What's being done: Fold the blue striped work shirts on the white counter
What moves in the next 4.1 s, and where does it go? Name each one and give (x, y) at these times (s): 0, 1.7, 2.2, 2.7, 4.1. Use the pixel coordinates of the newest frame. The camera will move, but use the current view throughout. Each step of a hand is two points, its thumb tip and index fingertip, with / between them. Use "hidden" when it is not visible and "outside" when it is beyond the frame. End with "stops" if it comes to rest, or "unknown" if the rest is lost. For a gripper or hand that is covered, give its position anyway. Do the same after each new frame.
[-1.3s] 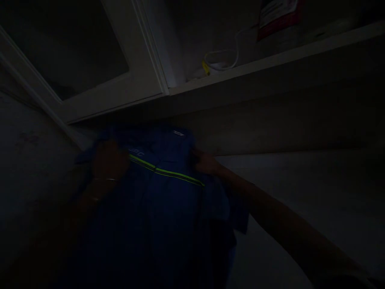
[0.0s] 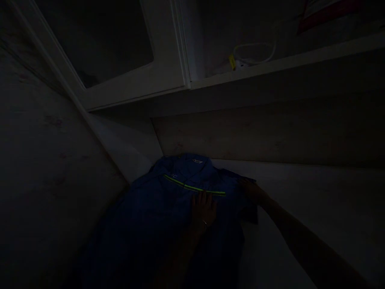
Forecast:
blue work shirt with yellow stripe: (171, 223) (169, 240) (173, 231) stops
left hand: (216, 203)/(212, 194) (192, 209)/(190, 216) stops

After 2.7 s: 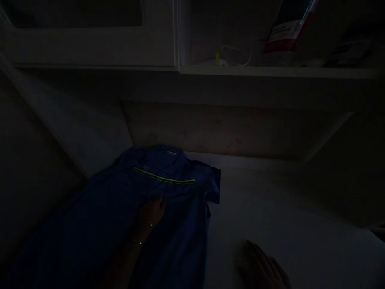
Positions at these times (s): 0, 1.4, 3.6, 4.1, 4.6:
blue work shirt with yellow stripe: (144, 221) (144, 221) hidden (271, 264) (292, 269)
left hand: (165, 200)/(162, 207) (166, 200)/(163, 207) outside outside unknown

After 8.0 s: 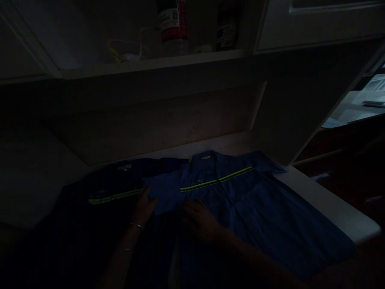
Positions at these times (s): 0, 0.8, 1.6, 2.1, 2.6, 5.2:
blue work shirt with yellow stripe: (238, 217) (249, 218) (234, 209) (230, 212) (230, 214) outside
left hand: (158, 197)/(154, 184) (206, 183)/(204, 176) (205, 185)/(201, 178) (205, 185)/(202, 178) (206, 185)/(202, 177) outside
right hand: (184, 219)/(179, 205) (200, 209)/(196, 198) (268, 154)/(268, 158) (242, 161)/(240, 159) (230, 171)/(229, 165) unknown

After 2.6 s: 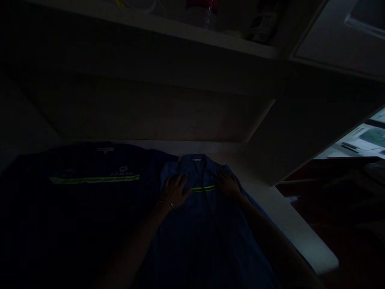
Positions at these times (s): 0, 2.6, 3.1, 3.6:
blue work shirt with yellow stripe: (208, 225) outside (233, 265) (208, 199)
left hand: (190, 189)/(188, 179) outside (137, 254)/(136, 242) unknown

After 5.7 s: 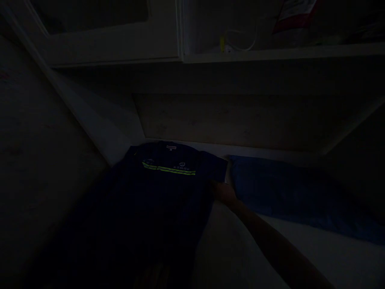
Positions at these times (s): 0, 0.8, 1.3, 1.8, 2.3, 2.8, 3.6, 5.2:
dark navy work shirt with yellow stripe: (153, 213) (206, 231) (199, 220) (196, 218) (195, 215) (194, 214) (195, 213) (197, 214)
right hand: (211, 186)/(209, 181) (276, 185)/(273, 180) (247, 177)/(245, 170) (264, 179)/(268, 175) (249, 187)/(242, 181) (249, 186)/(242, 181) (247, 185)/(242, 179) (249, 181)/(248, 177)

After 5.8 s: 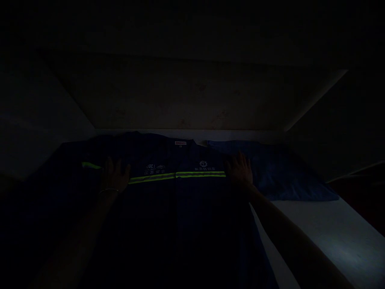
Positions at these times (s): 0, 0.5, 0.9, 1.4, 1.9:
right hand: (228, 163)/(234, 155) (227, 167)/(231, 158) (227, 168)/(230, 159) (230, 163)/(242, 159) (230, 164)/(241, 159)

